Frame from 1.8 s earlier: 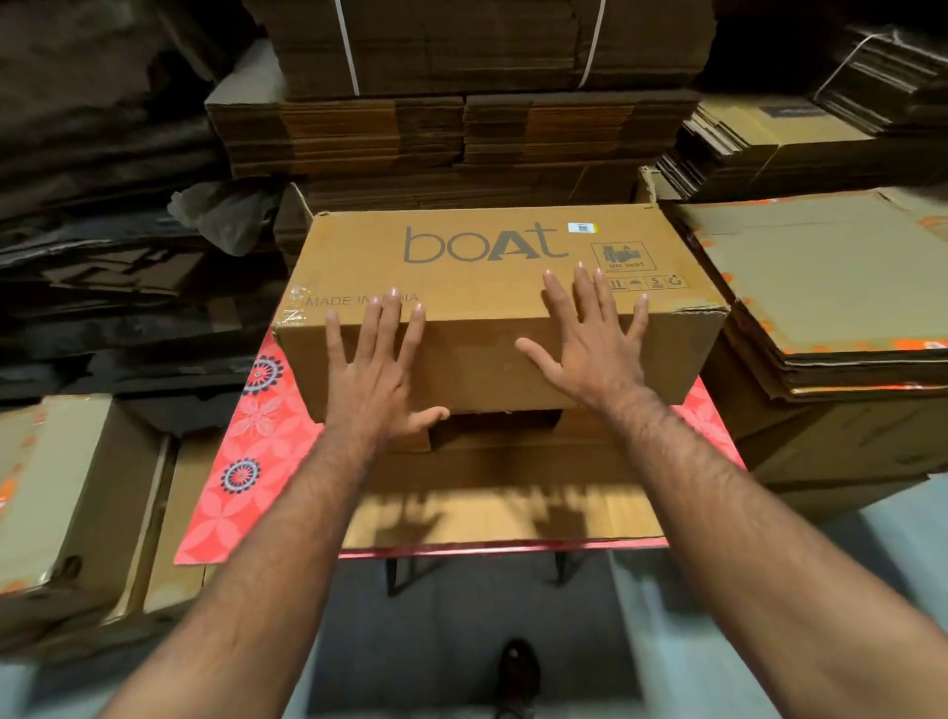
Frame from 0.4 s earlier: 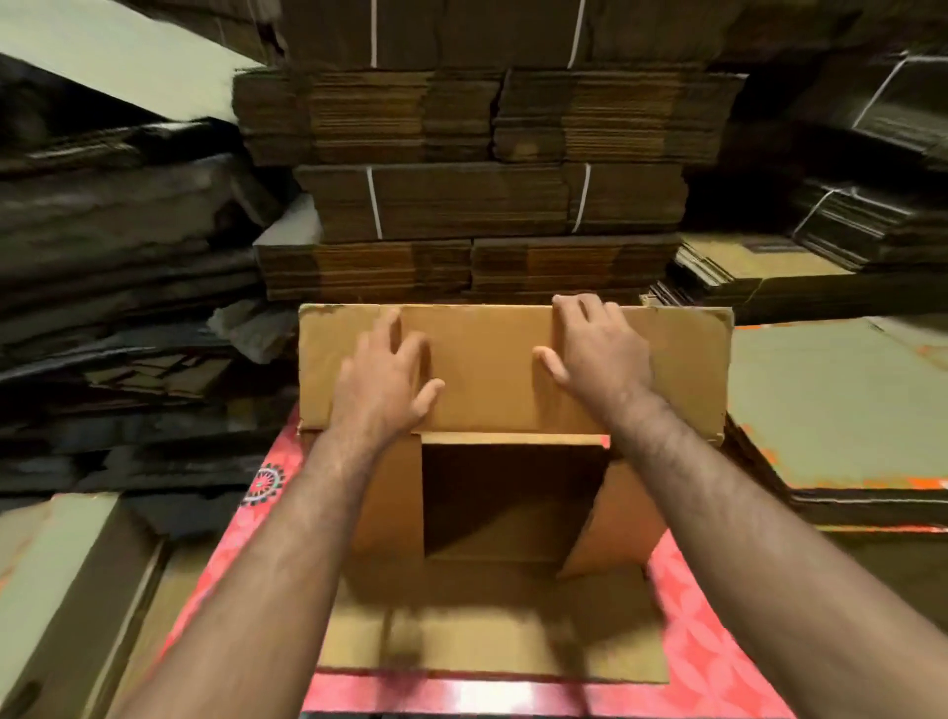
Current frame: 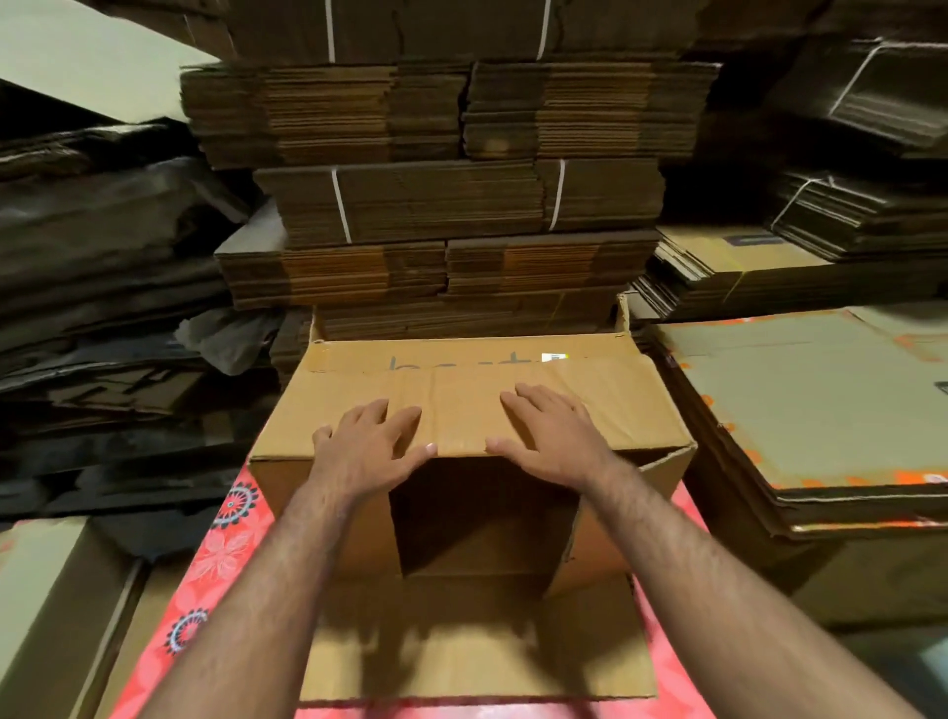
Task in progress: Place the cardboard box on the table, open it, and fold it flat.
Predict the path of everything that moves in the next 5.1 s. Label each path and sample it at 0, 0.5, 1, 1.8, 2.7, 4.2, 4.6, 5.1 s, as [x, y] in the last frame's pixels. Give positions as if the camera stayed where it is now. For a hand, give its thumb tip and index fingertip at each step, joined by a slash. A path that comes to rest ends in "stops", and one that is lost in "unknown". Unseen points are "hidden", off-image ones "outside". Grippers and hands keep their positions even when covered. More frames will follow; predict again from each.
brown boAt cardboard box: [474, 474] [476, 485] [478, 487] [462, 483] [316, 523] [339, 529] [356, 522] [359, 482]
left hand: [432, 442]/[417, 404] [431, 447]/[414, 404] [444, 468]/[416, 405] [215, 524]/[198, 498] [109, 657]/[119, 637] [184, 666]/[161, 692] [270, 622]/[272, 629] [262, 515]/[253, 513]
right hand: [490, 435]/[506, 386] [725, 492]/[739, 454] [503, 416]/[521, 381] [420, 412]/[440, 379] [286, 573]/[304, 529] [484, 639]/[485, 657] [474, 614]/[481, 619] [499, 496]/[509, 497]

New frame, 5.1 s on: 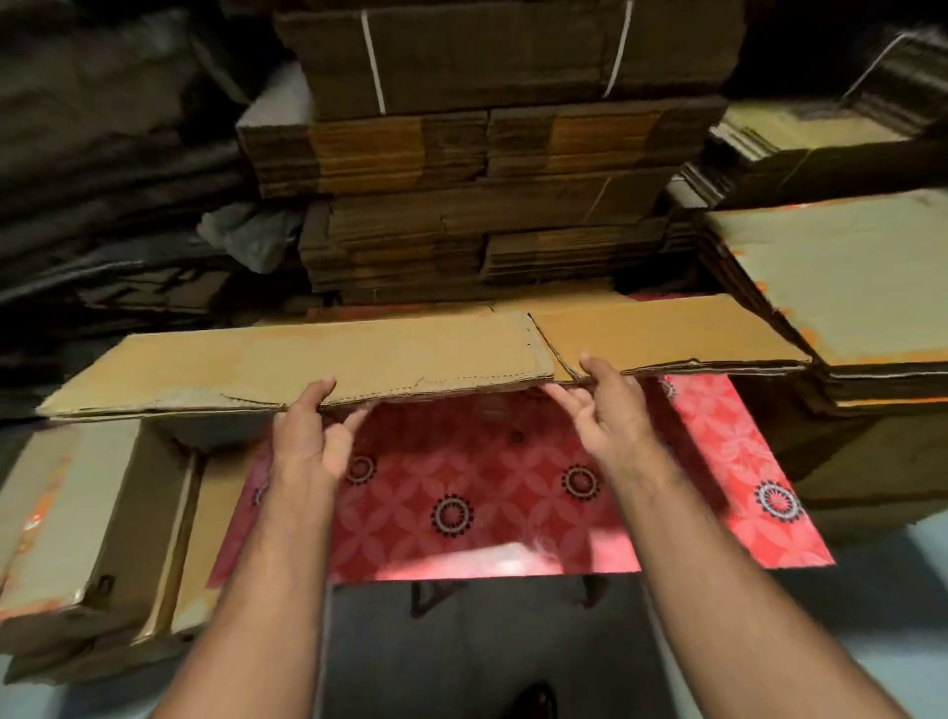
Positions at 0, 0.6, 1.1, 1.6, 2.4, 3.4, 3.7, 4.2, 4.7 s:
brown boAt cardboard box: [437, 348] [512, 185] [772, 103] outside [930, 276] outside [937, 265] stops
left hand: [342, 382]/[330, 382] [407, 182]/[394, 188] [908, 55]/[898, 67] outside [922, 348]/[911, 344] outside [874, 364]/[854, 355] [515, 512]/[484, 495] [146, 679]/[125, 662]
right hand: [572, 364]/[575, 368] [897, 165]/[876, 175] outside outside outside outside [930, 344]/[923, 322] [557, 462]/[538, 433] [247, 567]/[239, 535]

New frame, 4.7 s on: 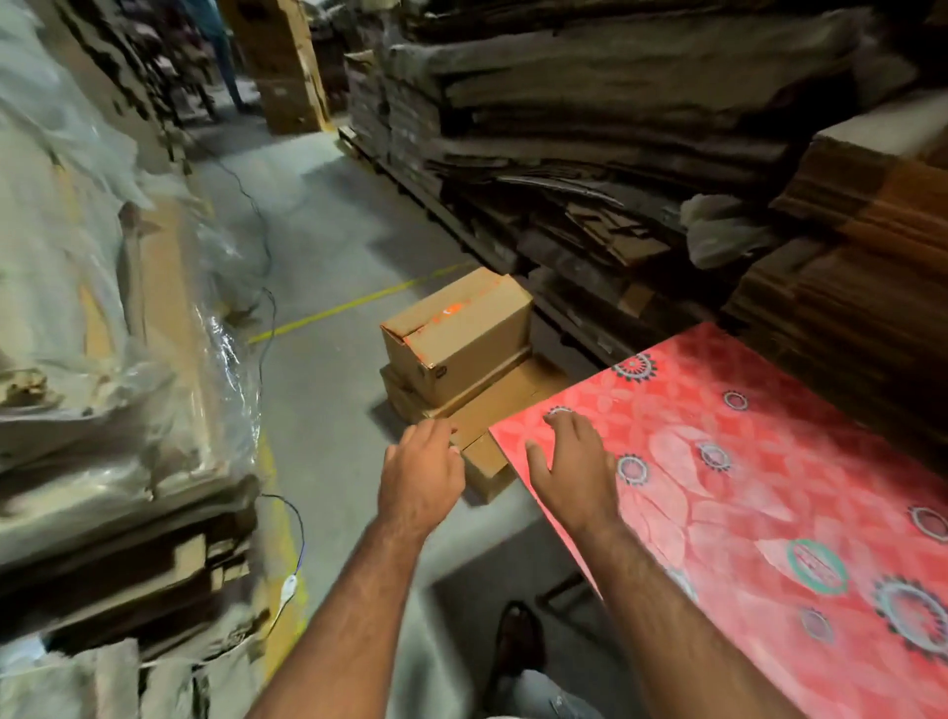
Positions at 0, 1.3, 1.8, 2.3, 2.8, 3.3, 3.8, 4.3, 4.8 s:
Mi cardboard box with orange tape: [459, 334] [452, 312] [453, 284] [467, 216] [639, 199] outside [928, 675] outside outside
left hand: [452, 441]/[452, 422] [397, 326]/[386, 327] [416, 273]/[403, 265] [415, 207]/[406, 209] [526, 186]/[501, 175] [729, 370]/[695, 335] [733, 623]/[704, 561] [804, 628]/[747, 553] [793, 620]/[749, 557]
right hand: [534, 446]/[546, 423] [421, 348]/[433, 366] [452, 294]/[474, 316] [477, 241]/[502, 257] [635, 258]/[691, 283] outside outside outside outside

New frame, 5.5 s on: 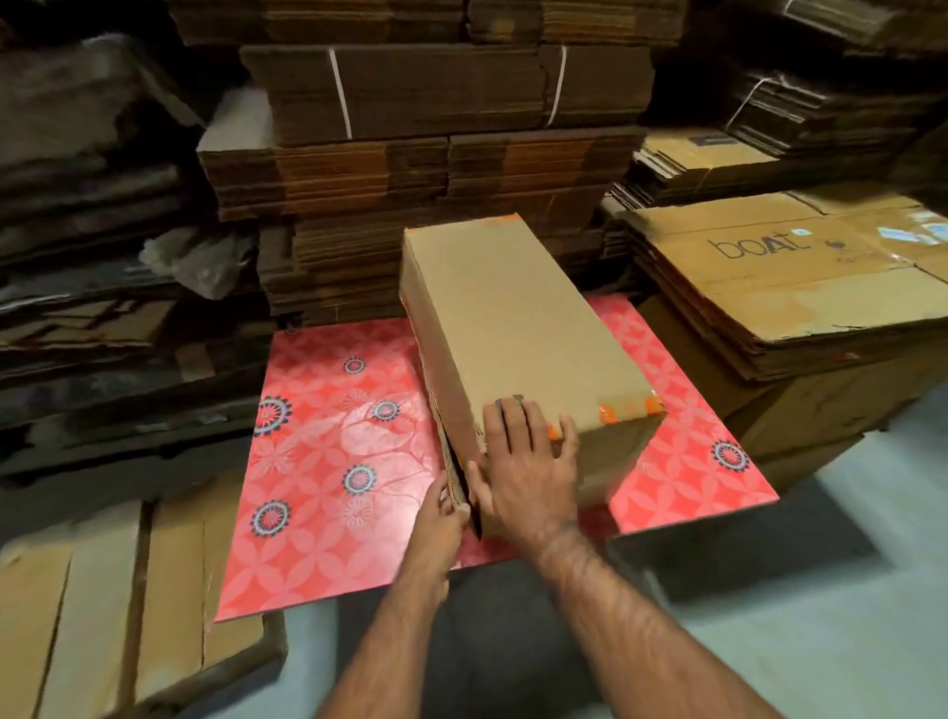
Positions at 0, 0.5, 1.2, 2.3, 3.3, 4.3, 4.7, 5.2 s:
Mi cardboard box with orange tape: [518, 363] [515, 369] [539, 353] [524, 360] [504, 357] [492, 349] [490, 361] [502, 366]
left hand: [463, 527]/[466, 473] [495, 503]/[442, 456] [525, 477]/[489, 450] [536, 512]/[516, 504] [453, 343]/[415, 344] [512, 312]/[465, 284] [495, 325]/[474, 294] [439, 365]/[380, 342]
right hand: [478, 461]/[501, 401] [566, 419]/[622, 361] [603, 440]/[618, 406] [531, 454]/[510, 414] [538, 322]/[579, 319] [486, 381]/[510, 405] [524, 356]/[545, 361] [513, 364]/[518, 330]

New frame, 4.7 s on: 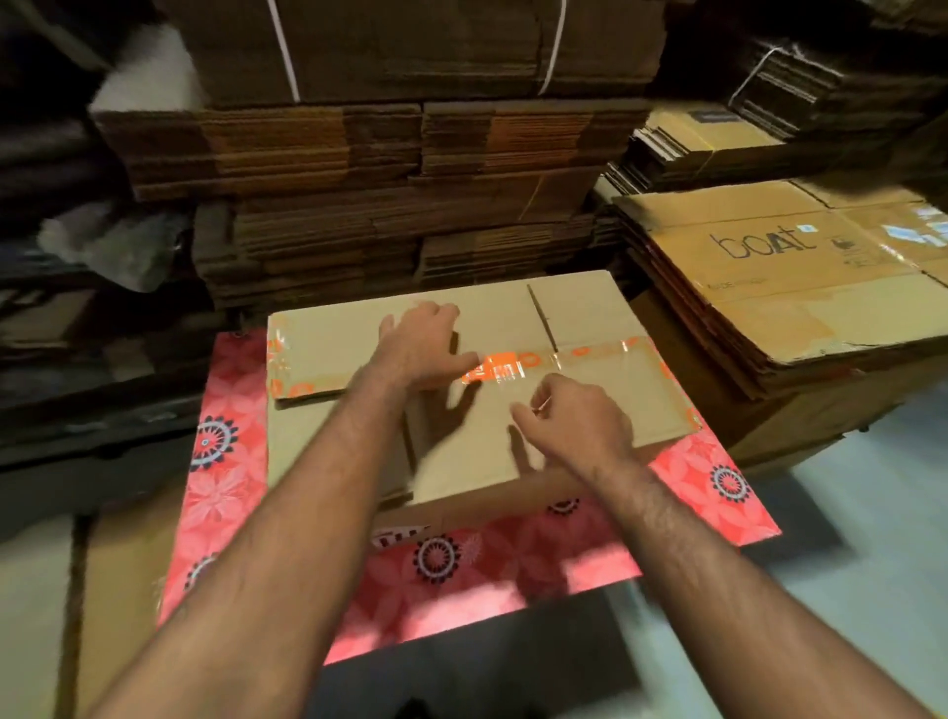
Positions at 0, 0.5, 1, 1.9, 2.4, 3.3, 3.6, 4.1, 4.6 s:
Mi cardboard box with orange tape: [474, 400] [489, 405] [511, 413] [536, 408] [532, 409] [510, 409] [493, 421] [468, 468] [459, 455]
left hand: [480, 354]/[453, 312] [411, 409]/[337, 375] [423, 426]/[331, 397] [387, 373]/[368, 390] [327, 353]/[311, 362] [264, 459]/[285, 448] [247, 431]/[251, 419] [331, 506]/[313, 462] [315, 497]/[286, 458]
right hand: [517, 400]/[541, 403] [502, 406]/[507, 357] [469, 399]/[483, 348] [450, 354]/[462, 358] [457, 340]/[460, 332] [440, 381]/[444, 358] [437, 365]/[445, 371] [487, 578]/[476, 490] [451, 559]/[465, 489]

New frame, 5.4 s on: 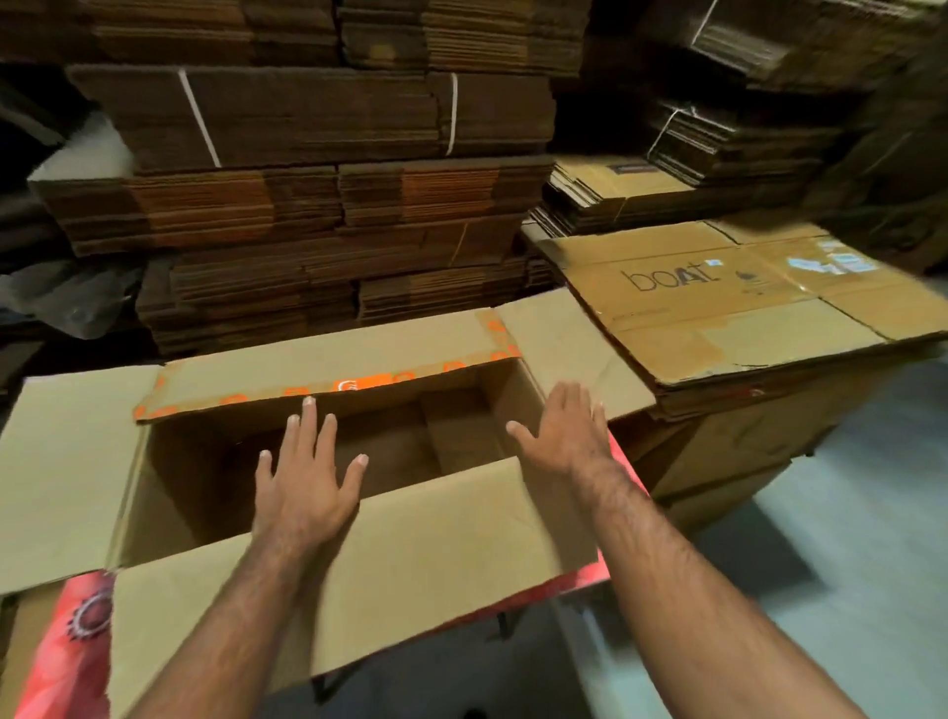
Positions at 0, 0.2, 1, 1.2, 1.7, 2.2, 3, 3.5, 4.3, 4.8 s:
Mi cardboard box with orange tape: [348, 467] [345, 469] [370, 436] [374, 449] [373, 441] [339, 468] [338, 492] [353, 438] [365, 425] [381, 436]
left hand: [362, 454]/[328, 412] [361, 453]/[327, 411] [359, 454]/[328, 409] [360, 447]/[329, 405] [360, 446]/[338, 419] [320, 563]/[321, 524] [110, 558]/[88, 524] [197, 541]/[97, 511] [203, 443]/[110, 402] [252, 390]/[219, 374]
right hand: [514, 420]/[567, 381] [512, 428]/[556, 381] [360, 345]/[369, 281] [363, 355]/[377, 314] [363, 377]/[378, 327] [360, 603]/[387, 510] [499, 450]/[522, 415] [485, 464]/[549, 407] [485, 392]/[549, 326] [472, 352]/[505, 323]

